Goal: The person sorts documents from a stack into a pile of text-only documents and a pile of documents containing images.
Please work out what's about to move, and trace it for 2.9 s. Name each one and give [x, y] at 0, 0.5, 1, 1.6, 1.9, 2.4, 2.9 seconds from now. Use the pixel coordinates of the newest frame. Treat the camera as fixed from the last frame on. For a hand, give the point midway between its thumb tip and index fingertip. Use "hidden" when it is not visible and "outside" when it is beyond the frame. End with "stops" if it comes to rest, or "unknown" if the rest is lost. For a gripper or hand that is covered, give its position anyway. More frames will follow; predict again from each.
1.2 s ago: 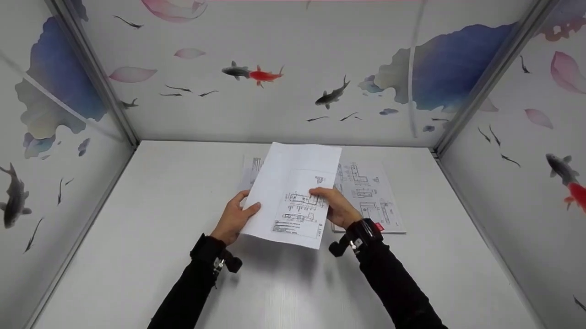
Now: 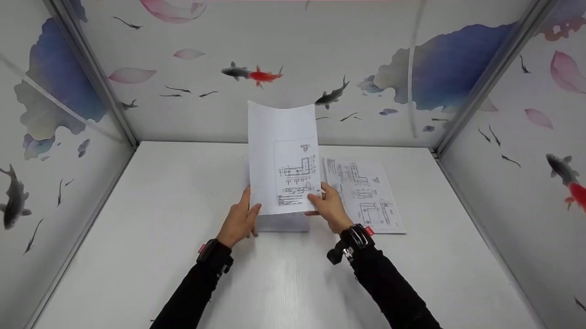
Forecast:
white sheet with technical drawing: [284, 161] [275, 183] [269, 186] [270, 191] stops
left hand: [262, 196] [250, 204] [245, 207] [244, 213] [244, 216] [243, 219] unknown
right hand: [312, 191] [307, 196] [306, 204] [307, 214] [309, 216] [311, 218] unknown

